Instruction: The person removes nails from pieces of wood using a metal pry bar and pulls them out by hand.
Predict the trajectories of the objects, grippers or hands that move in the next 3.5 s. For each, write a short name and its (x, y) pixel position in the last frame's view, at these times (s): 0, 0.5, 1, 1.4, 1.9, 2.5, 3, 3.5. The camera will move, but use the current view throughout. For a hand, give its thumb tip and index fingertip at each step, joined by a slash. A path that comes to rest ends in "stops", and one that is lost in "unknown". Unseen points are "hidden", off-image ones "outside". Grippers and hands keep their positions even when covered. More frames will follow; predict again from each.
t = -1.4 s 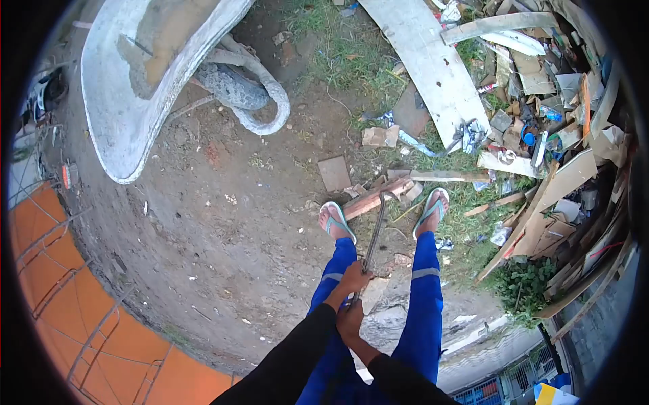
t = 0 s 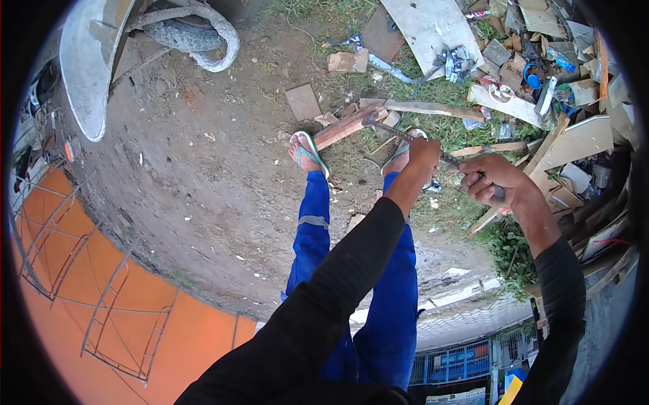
metal pry bar: (431, 153) (385, 175) (335, 180) (322, 177) (314, 170) (322, 159) (321, 149) (324, 147)
left hand: (438, 142)/(436, 147) (399, 165)/(391, 167) (340, 192)/(339, 193) (317, 194)/(311, 182) (315, 174)/(308, 161) (379, 123)/(375, 116) (377, 123)/(368, 112) (371, 122)/(367, 113)
right hand: (465, 165)/(463, 168) (387, 202)/(393, 208) (311, 222)/(312, 226) (278, 209)/(284, 213) (268, 206)/(275, 210) (262, 200)/(272, 199) (260, 187)/(270, 187) (270, 183)/(278, 184)

